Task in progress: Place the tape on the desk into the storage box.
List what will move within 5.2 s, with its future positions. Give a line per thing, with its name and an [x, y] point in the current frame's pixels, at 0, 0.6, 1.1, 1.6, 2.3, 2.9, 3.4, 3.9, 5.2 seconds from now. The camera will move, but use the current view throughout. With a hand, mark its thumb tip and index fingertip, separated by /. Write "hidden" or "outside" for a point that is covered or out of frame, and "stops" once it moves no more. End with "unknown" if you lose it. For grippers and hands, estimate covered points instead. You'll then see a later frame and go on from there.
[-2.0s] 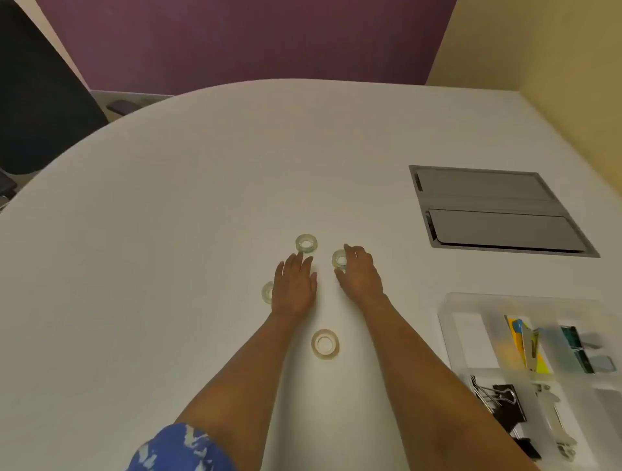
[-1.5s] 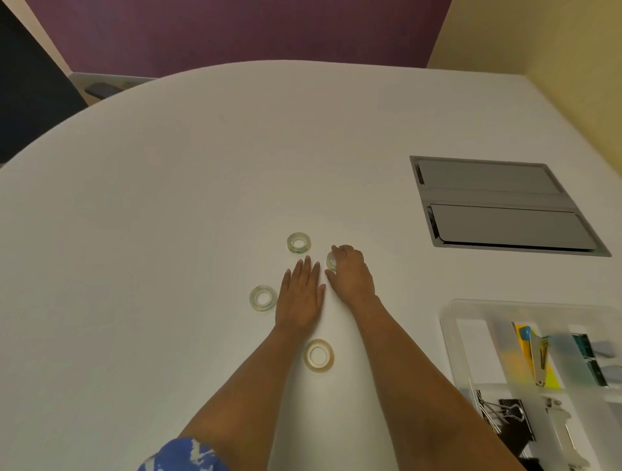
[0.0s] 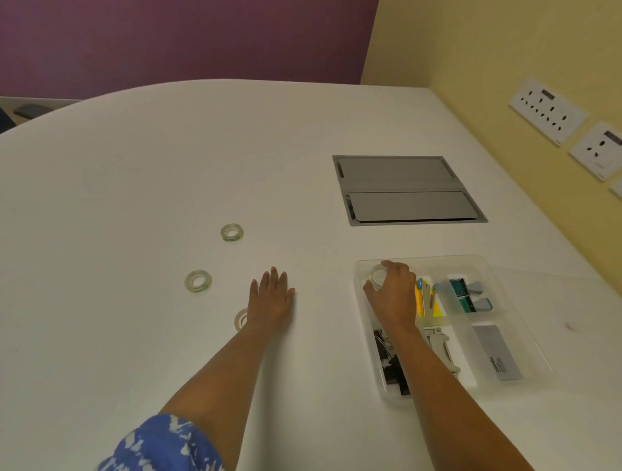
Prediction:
clear tape roll: [380, 277] [370, 286] stops
clear tape roll: [231, 232] [231, 232] [231, 232] [231, 232] [228, 233] [299, 226] [380, 277] [372, 303] [376, 311]
left hand: [288, 287]/[282, 270] [290, 288]/[283, 268] [274, 281]/[268, 263] [262, 268]/[260, 249] [264, 277]/[260, 253] [276, 277]/[273, 260] [302, 302]/[296, 281] [303, 304]/[297, 282] [250, 288]/[247, 269]
right hand: [370, 282]/[384, 262] [363, 289]/[374, 276] [338, 249]/[346, 237] [245, 233]/[249, 217] [229, 234]/[227, 221] [300, 236]/[299, 215] [374, 285]/[381, 265] [367, 312]/[373, 291] [265, 310]/[270, 284]

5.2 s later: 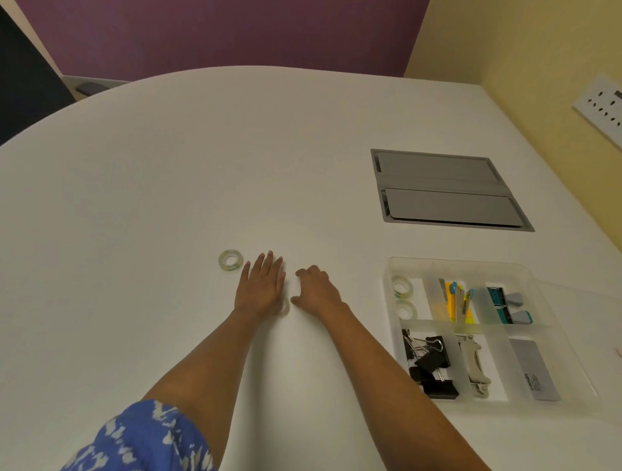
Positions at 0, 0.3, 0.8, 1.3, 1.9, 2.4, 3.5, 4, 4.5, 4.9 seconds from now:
tan tape roll: [281, 305] [281, 305] [280, 302] [383, 251] [413, 287] stops
clear tape roll: [230, 259] [230, 259] [230, 259] [230, 259] [230, 259] [230, 259] [230, 259] [228, 259] [286, 245] [375, 259]
left hand: [279, 272]/[278, 253] [266, 278]/[266, 259] [264, 282]/[263, 263] [283, 289]/[280, 266] [289, 292]/[285, 267] [289, 291]/[286, 267] unknown
right hand: [293, 295]/[299, 271] [271, 312]/[280, 284] [273, 311]/[277, 282] [376, 261]/[389, 238] [414, 293]/[419, 276] [422, 294]/[419, 273] [239, 267]/[245, 245] [226, 267]/[229, 247] [286, 253]/[287, 231] [372, 269]/[377, 247]

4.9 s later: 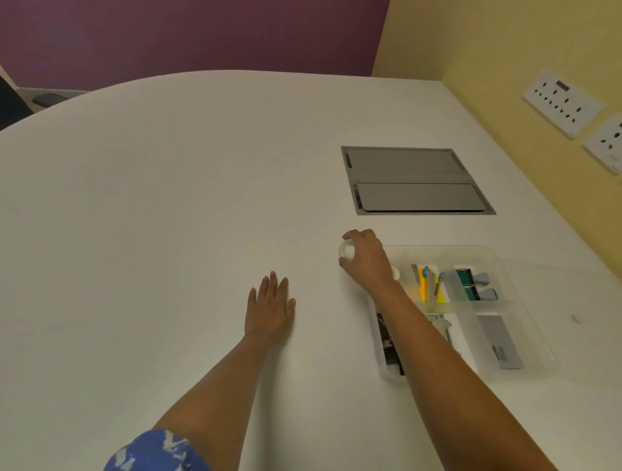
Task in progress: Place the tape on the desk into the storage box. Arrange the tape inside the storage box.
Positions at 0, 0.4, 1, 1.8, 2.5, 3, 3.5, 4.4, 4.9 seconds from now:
clear tape roll: [348, 250] [396, 282] [389, 291] [394, 294] stops
left hand: [290, 297]/[284, 276] [315, 308]/[307, 285] [318, 308]/[308, 284] [329, 303]/[321, 294] [346, 294]/[337, 278] [385, 268]/[377, 257] [384, 275]/[375, 261] [386, 272]/[371, 261] [381, 274]/[375, 259]
right hand: [346, 259]/[349, 238] [392, 291]/[394, 269] [390, 289]/[392, 270] [403, 271]/[400, 263] [392, 269]/[394, 270] [388, 271]/[391, 264] [394, 270]/[384, 254] [393, 273]/[387, 256] [398, 276]/[386, 269]

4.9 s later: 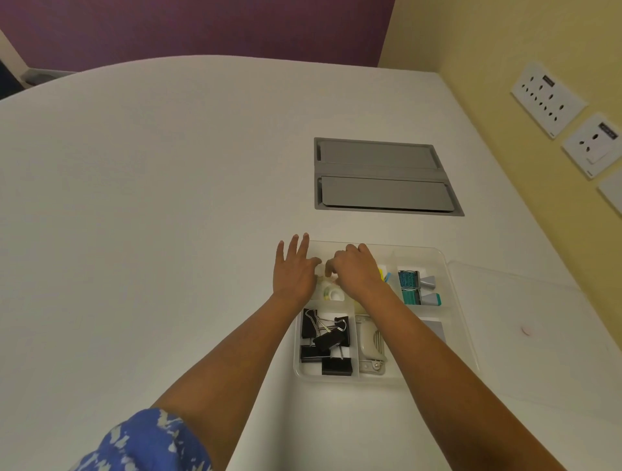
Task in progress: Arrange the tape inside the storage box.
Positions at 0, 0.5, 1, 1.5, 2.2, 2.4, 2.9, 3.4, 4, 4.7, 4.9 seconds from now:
tan tape roll: [330, 269] [331, 265] [331, 265] hidden hidden hidden [329, 265] [323, 266] stops
clear tape roll: [333, 292] [332, 291] [331, 291] [319, 290] stops
left hand: [319, 270]/[318, 255] [290, 260]/[288, 239] [281, 287]/[277, 265] stops
right hand: [336, 274]/[327, 266] [337, 279]/[328, 276] [336, 278]/[326, 275] [328, 275]/[321, 268] [319, 287]/[313, 275] [320, 285]/[314, 274] [341, 270]/[325, 252] [331, 270]/[323, 252] [326, 276]/[312, 252] [324, 273]/[319, 257] [334, 272]/[332, 258]

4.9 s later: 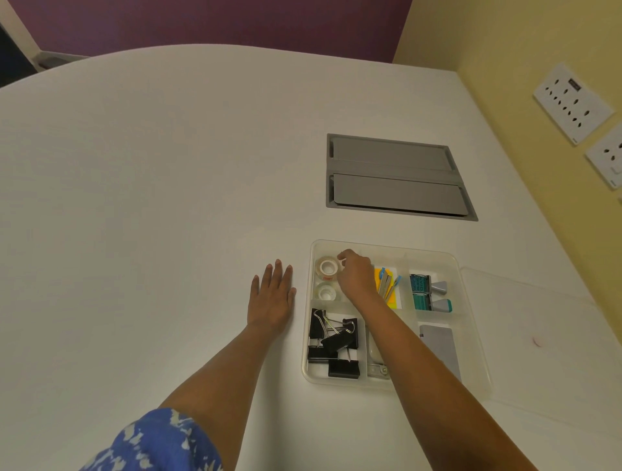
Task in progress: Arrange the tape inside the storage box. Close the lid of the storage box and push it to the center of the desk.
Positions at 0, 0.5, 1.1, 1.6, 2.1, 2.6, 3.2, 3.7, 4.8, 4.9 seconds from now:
left hand: [291, 285]/[287, 263] [290, 286]/[286, 263] [290, 286]/[287, 263] [291, 285]/[286, 265] [301, 277]/[296, 262] [293, 279]/[288, 264] [283, 286]/[281, 268] [285, 281]/[283, 264] [499, 313]/[489, 289] [509, 329]/[500, 303]
right hand: [343, 273]/[342, 258] [343, 274]/[338, 276] [341, 288]/[339, 296] [345, 280]/[344, 281] [356, 280]/[353, 272] [342, 277]/[344, 265] [337, 272]/[341, 260] [340, 268]/[344, 251] [546, 333]/[555, 315] [563, 344]/[576, 326]

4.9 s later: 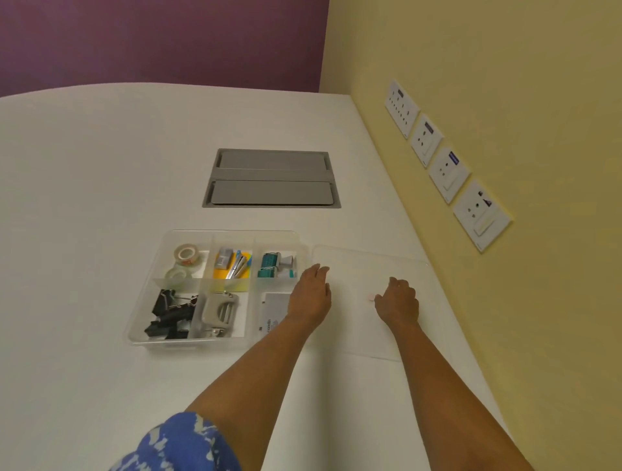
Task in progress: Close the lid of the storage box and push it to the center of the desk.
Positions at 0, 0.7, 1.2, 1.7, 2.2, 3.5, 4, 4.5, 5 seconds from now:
clear plastic box lid: [370, 301] [382, 302] [380, 261] [347, 210] [252, 251] [238, 285] [235, 287] [238, 290] [234, 287]
left hand: [326, 282]/[325, 264] [339, 278]/[319, 272] [314, 234]/[296, 239] [234, 196]/[254, 199] [176, 243]/[184, 224] [167, 237]/[162, 239] [163, 234]/[172, 242] [170, 235]/[166, 247] [165, 240]/[165, 234]
right hand: [381, 292]/[396, 277] [437, 292]/[452, 292] [472, 242]/[467, 242] [469, 208]/[445, 199] [316, 252]/[327, 238] [303, 238]/[313, 233] [302, 234]/[306, 239] [300, 235]/[307, 250] [300, 237]/[305, 233]

